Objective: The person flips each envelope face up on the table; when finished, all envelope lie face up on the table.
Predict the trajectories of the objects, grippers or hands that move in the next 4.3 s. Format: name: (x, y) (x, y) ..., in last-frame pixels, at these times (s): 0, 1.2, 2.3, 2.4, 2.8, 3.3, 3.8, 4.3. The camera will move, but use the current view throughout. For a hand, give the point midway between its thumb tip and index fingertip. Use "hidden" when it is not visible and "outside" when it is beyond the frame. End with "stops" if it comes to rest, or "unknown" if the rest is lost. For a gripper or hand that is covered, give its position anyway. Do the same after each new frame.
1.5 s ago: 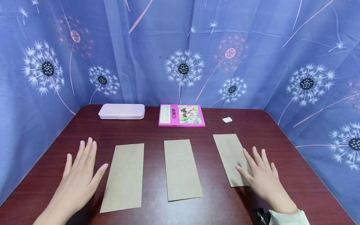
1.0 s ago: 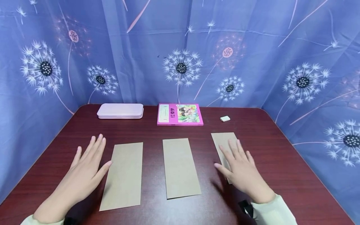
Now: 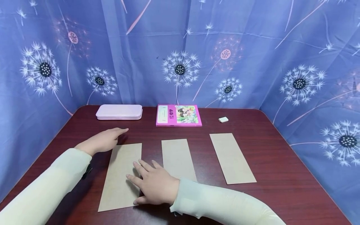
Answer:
brown paper envelope: (122, 176) (124, 163) (101, 157) (98, 162) (96, 169) stops
left hand: (124, 134) (122, 146) (72, 150) (70, 155) (76, 166) (90, 157) (150, 132) (169, 134)
right hand: (132, 189) (140, 179) (130, 164) (127, 171) (125, 178) (146, 171) (176, 177) (181, 185)

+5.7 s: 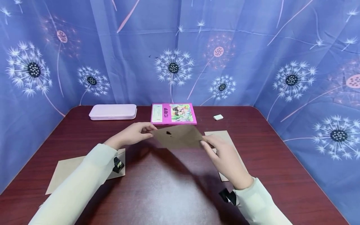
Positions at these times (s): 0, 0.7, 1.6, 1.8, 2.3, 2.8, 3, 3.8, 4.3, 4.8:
brown paper envelope: (178, 137) (172, 148) (167, 152) stops
brown paper envelope: (226, 154) (226, 154) (226, 154) (226, 154) (226, 154) (226, 154) (226, 154) (228, 140) (243, 132) (241, 141)
left hand: (156, 134) (147, 140) (152, 153) (155, 151) (197, 131) (213, 129) (217, 130) (215, 136) (221, 124) (220, 127)
right hand: (201, 143) (195, 153) (188, 164) (195, 163) (224, 174) (232, 177) (232, 175) (246, 153) (272, 138) (269, 141)

